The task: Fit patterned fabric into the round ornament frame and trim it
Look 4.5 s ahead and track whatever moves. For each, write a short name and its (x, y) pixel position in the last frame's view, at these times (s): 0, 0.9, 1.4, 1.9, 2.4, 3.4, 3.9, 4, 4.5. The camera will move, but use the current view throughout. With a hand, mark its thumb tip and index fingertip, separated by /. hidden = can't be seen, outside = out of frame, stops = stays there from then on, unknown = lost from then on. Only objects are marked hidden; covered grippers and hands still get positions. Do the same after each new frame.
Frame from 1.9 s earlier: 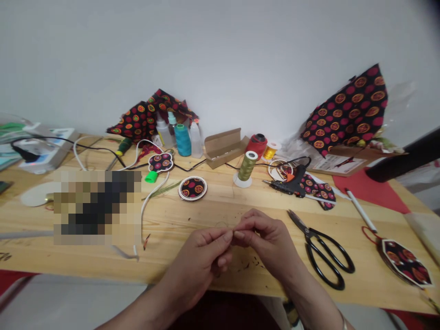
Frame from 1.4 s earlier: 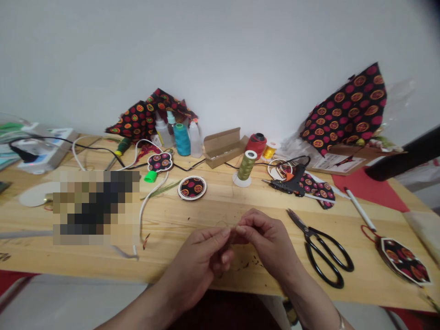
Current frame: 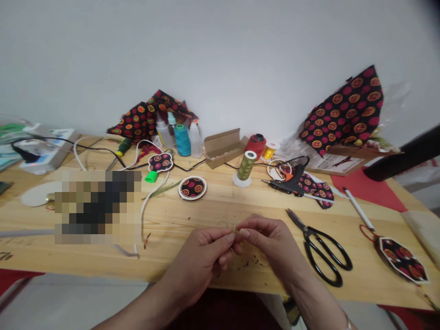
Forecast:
thin green thread: (236, 232) (235, 235) (236, 235) (234, 233) (230, 226) (236, 221) (230, 231) (230, 231) (224, 228)
left hand: (238, 232)/(243, 252) (240, 238)/(248, 264) (242, 238)/(246, 257) (235, 232)/(240, 234) (228, 223)/(226, 238) (194, 219)/(194, 230) (210, 221)/(212, 224) (216, 222)/(218, 224) (214, 218)/(214, 219)
right hand: (237, 231)/(236, 234) (236, 237)/(242, 244) (236, 233)/(242, 240) (252, 214)/(240, 200) (228, 229)/(217, 238) (270, 211)/(268, 219) (265, 212)/(254, 207) (254, 218)/(239, 210) (231, 231)/(229, 243)

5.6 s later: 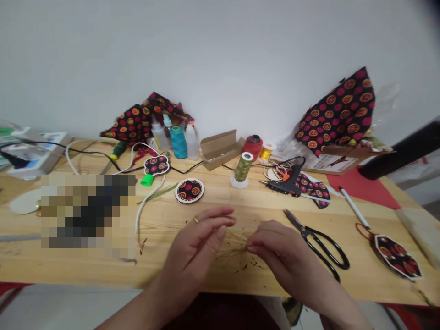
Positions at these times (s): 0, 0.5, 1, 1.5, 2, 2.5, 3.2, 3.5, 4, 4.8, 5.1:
black scissors: (313, 238) (313, 238) (313, 238) (311, 242) (312, 256) (261, 271) (256, 269) (257, 269) (258, 270) (257, 305) (283, 249)
thin green thread: (240, 244) (239, 248) (243, 243) (239, 243) (238, 241) (231, 242) (230, 243) (230, 244) (231, 244) (229, 237) (228, 236)
left hand: (224, 228)/(237, 225) (242, 253)/(257, 249) (235, 247)/(241, 262) (232, 242)/(235, 252) (230, 240)/(234, 247) (230, 242)/(240, 241) (231, 242)/(243, 234) (231, 245)/(242, 236) (231, 244)/(243, 240) (218, 228)/(220, 229) (217, 227)/(219, 228)
right hand: (254, 246)/(250, 257) (245, 248)/(245, 264) (253, 236)/(249, 243) (320, 252)/(314, 236) (308, 268)/(303, 254) (272, 309)/(252, 289) (269, 298)/(256, 301) (266, 296)/(256, 304) (268, 295)/(255, 307) outside (286, 259)/(284, 252)

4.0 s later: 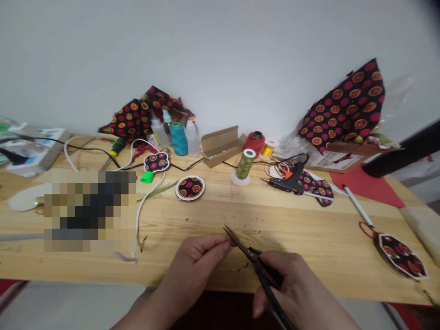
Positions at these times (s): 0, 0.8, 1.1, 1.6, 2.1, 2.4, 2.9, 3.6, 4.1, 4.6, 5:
black scissors: (260, 270) (259, 305) (286, 248) (306, 232) (310, 230) stops
thin green thread: (232, 243) (230, 235) (230, 234) (229, 234) (231, 228) (240, 218) (231, 231) (226, 235) (224, 236) (235, 226) (236, 231)
left hand: (233, 243)/(244, 238) (219, 226)/(221, 227) (218, 225)/(220, 226) (219, 226)/(222, 229) (219, 219)/(223, 221) (231, 217)/(236, 224) (225, 218)/(234, 229) (222, 215)/(227, 225) (222, 215)/(227, 217) (230, 221)/(233, 237) (236, 230)/(232, 252)
right hand: (270, 295)/(257, 306) outside (288, 258)/(286, 251) (307, 230)/(304, 228) (245, 230)/(241, 236) (252, 210)/(251, 218) (242, 239)/(234, 244) (237, 250)/(229, 256) (234, 254)/(228, 261) (244, 226)/(241, 223) (241, 228)/(242, 234)

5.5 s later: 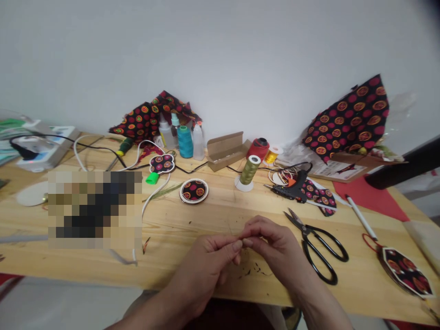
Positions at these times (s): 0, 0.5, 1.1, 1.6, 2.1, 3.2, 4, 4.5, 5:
thin green thread: (243, 243) (242, 240) (246, 239) (246, 243) (248, 239) (232, 228) (239, 231) (240, 233) (244, 253)
left hand: (242, 240)/(238, 264) (241, 235)/(242, 261) (247, 239)/(246, 258) (249, 243)/(243, 267) (251, 241)/(249, 258) (232, 227)/(236, 227) (216, 214)/(217, 214) (222, 225)/(224, 224) (248, 257)/(259, 242)
right hand: (244, 239)/(242, 241) (248, 235)/(250, 246) (252, 227)/(245, 234) (245, 244)/(246, 245) (248, 231)/(251, 240) (236, 234)/(223, 228) (255, 233)/(255, 245) (260, 230)/(262, 243) (248, 250)/(250, 266)

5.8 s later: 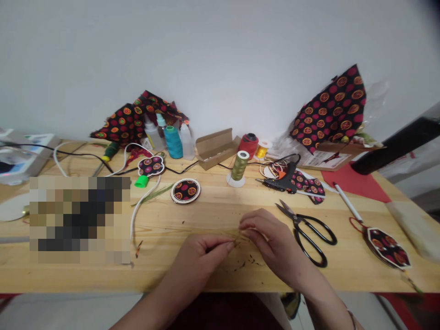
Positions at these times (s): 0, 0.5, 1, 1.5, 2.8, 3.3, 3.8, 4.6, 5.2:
black scissors: (304, 228) (302, 229) (302, 238) (275, 271) (266, 284) (321, 255) (327, 229) (337, 239) (337, 239)
thin green thread: (239, 239) (239, 235) (237, 236) (234, 235) (232, 232) (226, 226) (228, 227) (218, 223) (217, 184)
left hand: (235, 243)/(244, 239) (232, 234)/(236, 236) (230, 233)/(233, 235) (231, 234)/(236, 232) (226, 228)/(228, 228) (217, 218)/(219, 220) (219, 221)/(222, 224) (206, 220)/(212, 224) unknown
right hand: (249, 227)/(242, 230) (313, 241)/(306, 225) (308, 244)/(307, 231) (276, 301)/(281, 292) (273, 304)/(270, 309) (312, 254)/(317, 260) (313, 223)/(311, 225) (231, 243)/(227, 244) (237, 112)/(243, 121)

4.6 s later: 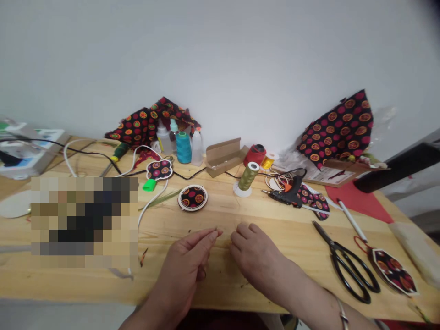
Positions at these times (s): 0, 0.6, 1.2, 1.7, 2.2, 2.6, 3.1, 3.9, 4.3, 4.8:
thin green thread: (226, 234) (234, 196) (227, 234) (243, 226) (236, 227) (234, 228) (232, 229) (232, 231) (236, 235) (240, 245)
right hand: (237, 255)/(234, 256) (257, 127)/(263, 136) unknown

